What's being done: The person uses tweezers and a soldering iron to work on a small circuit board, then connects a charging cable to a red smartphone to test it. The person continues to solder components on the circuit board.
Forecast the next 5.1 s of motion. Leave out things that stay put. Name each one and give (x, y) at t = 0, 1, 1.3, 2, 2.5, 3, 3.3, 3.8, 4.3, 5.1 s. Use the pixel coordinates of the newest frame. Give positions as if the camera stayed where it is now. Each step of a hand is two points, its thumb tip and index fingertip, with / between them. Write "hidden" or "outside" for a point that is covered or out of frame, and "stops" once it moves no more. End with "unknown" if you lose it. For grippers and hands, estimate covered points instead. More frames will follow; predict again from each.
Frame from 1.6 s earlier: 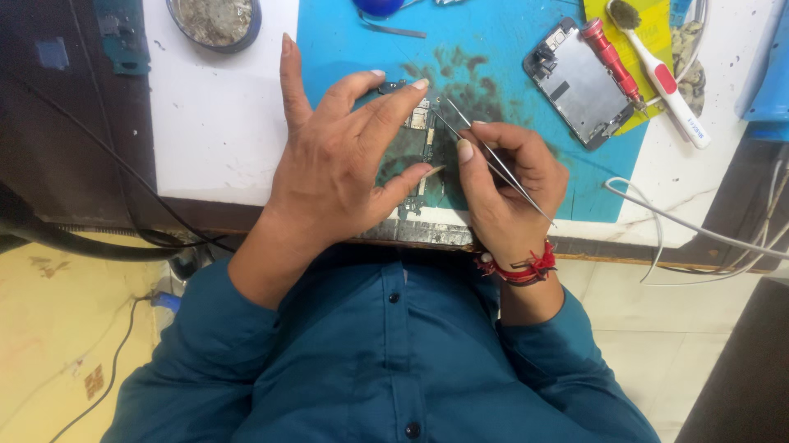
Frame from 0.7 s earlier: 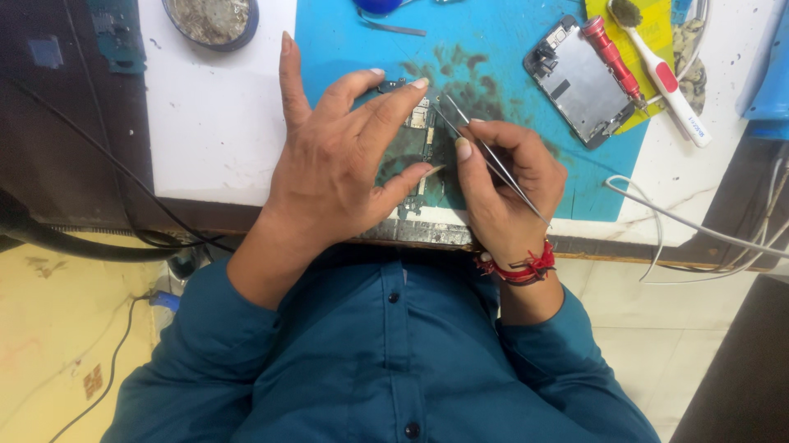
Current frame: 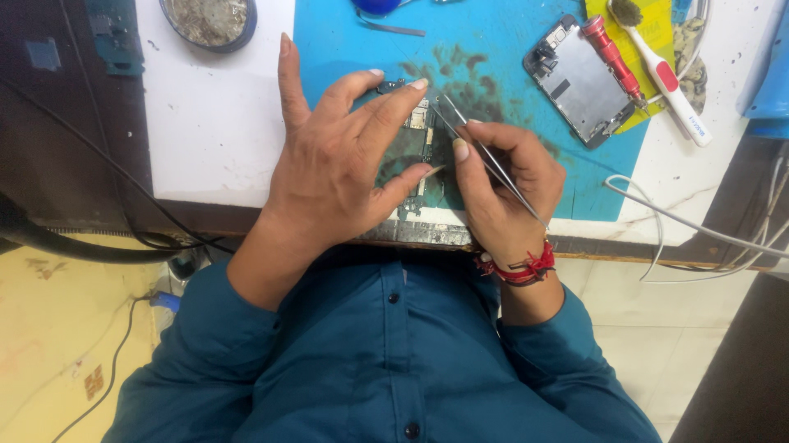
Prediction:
metal tweezers: (491, 160) (491, 158) (490, 158) (484, 158) (488, 172) (493, 172) (508, 162) (489, 199) (513, 168) (509, 177)
left hand: (426, 171)/(416, 82) (424, 171)/(414, 83) (424, 171)/(414, 83) (430, 169)/(414, 83) (431, 169)/(419, 79) (430, 171)/(421, 81) (425, 166)/(414, 80) (421, 168)/(411, 166) (436, 170)/(387, 132) (405, 170)/(415, 139)
right hand: (463, 143)/(473, 127) (462, 141)/(474, 124) (463, 142)/(474, 125) (462, 143)/(468, 131) (458, 150)/(466, 140) (463, 153)/(474, 136) (483, 152)/(519, 122) (456, 187)/(478, 166) (494, 159)/(514, 144) (479, 154)/(495, 148)

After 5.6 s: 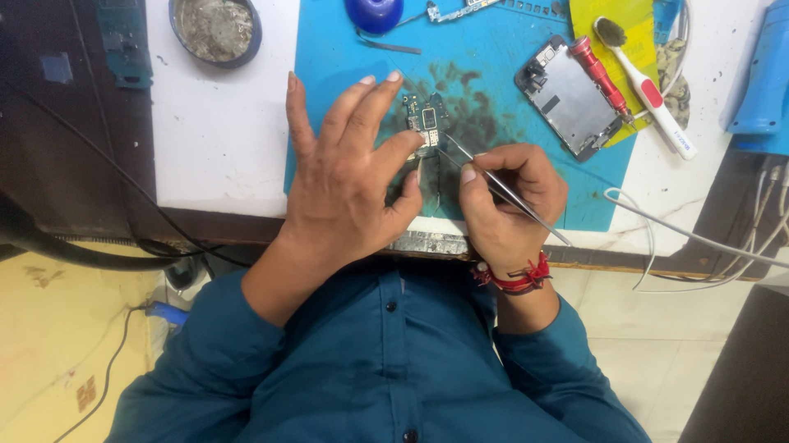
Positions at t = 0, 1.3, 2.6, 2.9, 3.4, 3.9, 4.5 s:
metal tweezers: (503, 191) (498, 193) (509, 194) (508, 189) (490, 187) (476, 174) (479, 181)
small L-shaped circuit board: (425, 130) (425, 130) (428, 135) (412, 128) (404, 126) (401, 117) (403, 116)
left hand: (417, 174)/(413, 144) (418, 177)/(411, 141) (408, 172)/(432, 115) (427, 146)/(403, 77) (396, 152)/(396, 115) (398, 151)/(396, 132) (398, 151)/(396, 136)
right hand: (472, 167)/(485, 162) (465, 171)/(475, 170) (481, 173)/(496, 162) (484, 170)/(498, 158) (462, 171)/(478, 157) (445, 152)/(459, 138) (446, 157)/(458, 152)

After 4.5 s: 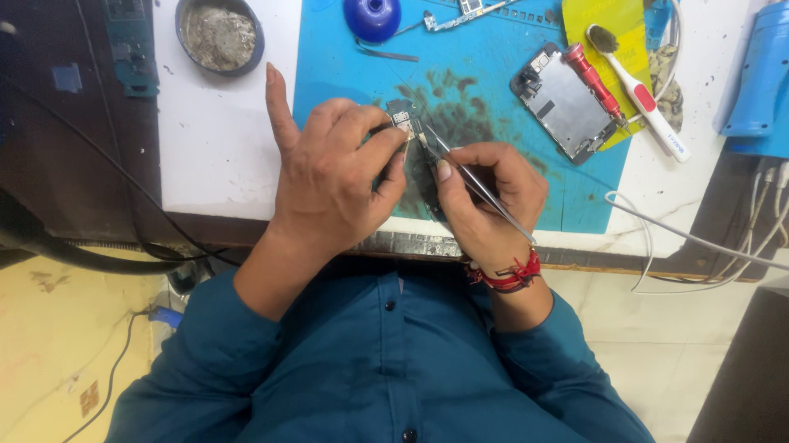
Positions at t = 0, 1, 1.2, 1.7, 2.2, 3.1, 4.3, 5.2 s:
metal tweezers: (477, 185) (481, 200) (483, 202) (511, 186) (474, 175) stops
left hand: (398, 156)/(395, 141) (412, 178)/(409, 166) (414, 177)/(410, 163) (411, 172)/(401, 168) (403, 157)/(393, 124) (404, 157)/(401, 132) stops
right hand: (445, 162)/(457, 157) (450, 184)/(462, 172) (449, 190)/(462, 176) (490, 175)/(507, 164) (449, 162)/(461, 149) (449, 159)/(459, 149) (454, 162)/(466, 152) (440, 160)/(453, 136)

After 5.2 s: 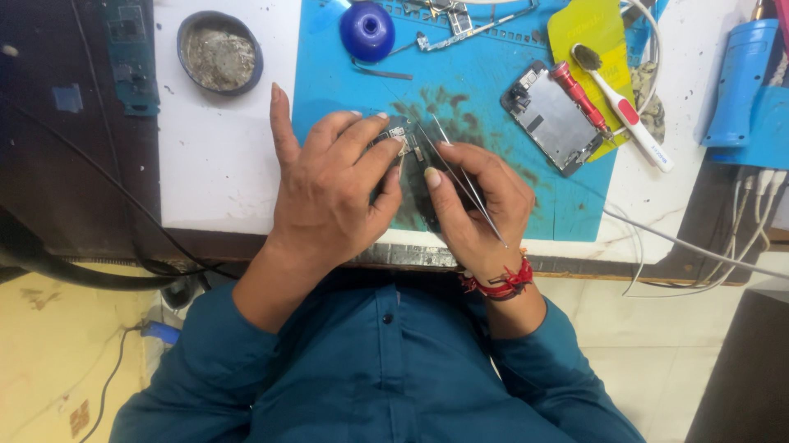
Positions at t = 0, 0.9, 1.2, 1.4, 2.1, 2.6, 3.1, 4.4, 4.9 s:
metal tweezers: (466, 185) (464, 187) (462, 187) (463, 188) (457, 187) (454, 186) (464, 186) (476, 178) (502, 88)
left hand: (396, 169)/(395, 143) (398, 169)/(397, 143) (398, 168)/(396, 141) (398, 169)/(397, 143) (399, 170)/(397, 143) (400, 171)/(398, 144) (399, 168)/(398, 143) (395, 161)/(389, 114) unknown
right hand: (434, 172)/(446, 148) (435, 174)/(443, 158) (433, 170)/(441, 155) (435, 172)/(442, 158) (430, 176)/(434, 158) (429, 174)/(432, 155) (440, 169)/(443, 155) (451, 163)/(461, 143) (459, 171)/(499, 132)

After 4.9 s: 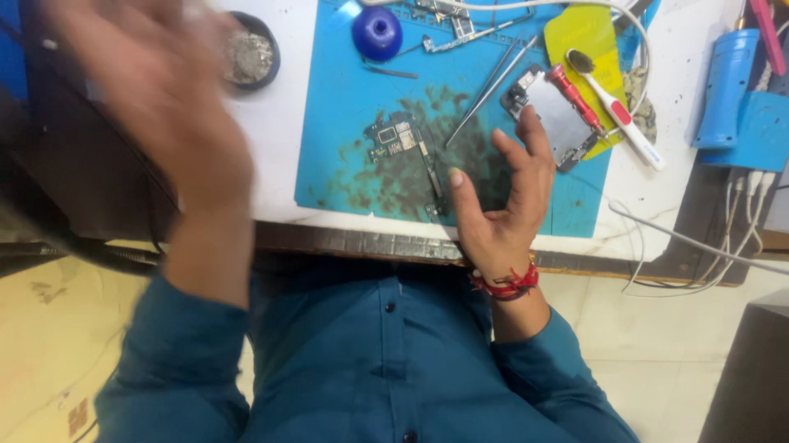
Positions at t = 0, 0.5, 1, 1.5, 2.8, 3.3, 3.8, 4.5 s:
black corded soldering iron: hidden hidden (534, 163) (478, 163) (488, 222) (487, 223) (482, 221) (479, 223)
right hand: (461, 171)/(499, 133) (449, 182)/(484, 150) (508, 137)/(512, 126) (445, 159)/(468, 130) (446, 183)/(460, 177) (445, 184)/(458, 178) (446, 185)/(460, 178) (439, 185)/(453, 177)

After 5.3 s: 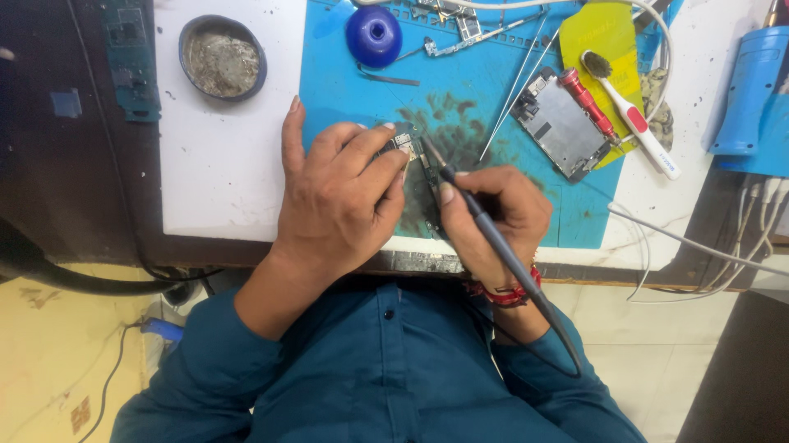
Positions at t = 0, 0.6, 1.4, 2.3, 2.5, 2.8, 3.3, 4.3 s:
small L-shaped circuit board: (402, 144) (408, 159) (403, 153) stops
black corded soldering iron: (487, 228) (503, 220) (502, 237) stops
left hand: (401, 175)/(403, 154) (388, 181)/(412, 140) (408, 195)/(403, 155) stops
right hand: (449, 187)/(463, 181) (472, 181)/(483, 169) (456, 200)/(467, 195) stops

